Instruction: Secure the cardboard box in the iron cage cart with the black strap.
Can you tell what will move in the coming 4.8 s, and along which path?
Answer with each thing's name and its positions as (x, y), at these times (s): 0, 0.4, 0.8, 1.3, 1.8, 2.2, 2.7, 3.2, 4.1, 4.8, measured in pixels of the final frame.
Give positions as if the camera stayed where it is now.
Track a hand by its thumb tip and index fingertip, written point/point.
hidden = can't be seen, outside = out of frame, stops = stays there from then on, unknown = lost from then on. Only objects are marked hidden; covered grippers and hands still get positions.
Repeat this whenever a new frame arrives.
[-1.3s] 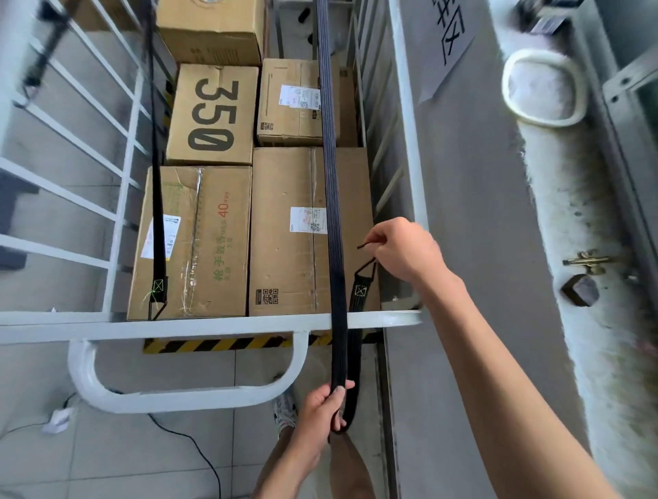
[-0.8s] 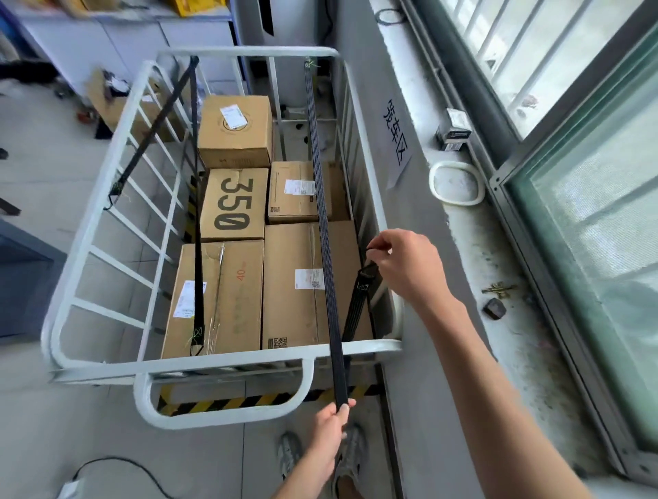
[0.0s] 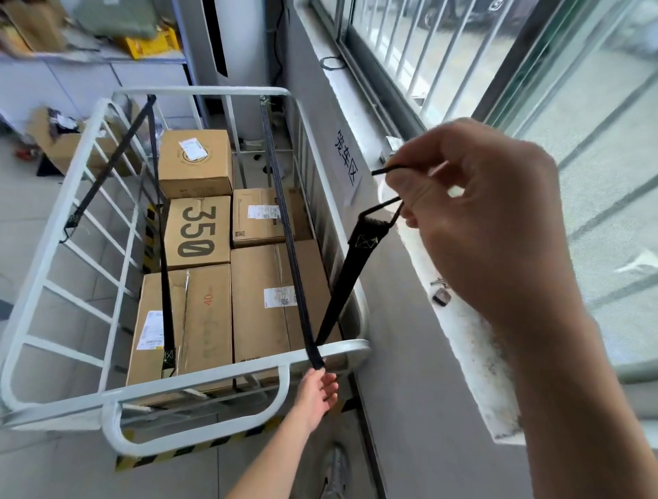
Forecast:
black elastic strap with metal hook: (304, 319) (307, 329) (318, 293) (251, 366) (285, 247) (288, 229) (297, 228) (300, 230) (310, 236) (278, 230)
left hand: (324, 375)/(321, 369) (324, 363)/(325, 352) (329, 317)/(343, 314) (300, 231)/(322, 231) (305, 210)/(305, 220) (297, 206)/(298, 210) (298, 215)/(304, 213) (306, 203)/(307, 203) (310, 212)/(315, 212) (256, 204)/(265, 205)
right hand: (386, 174)/(382, 171) (339, 210)/(336, 210) (320, 199)/(314, 200) unknown

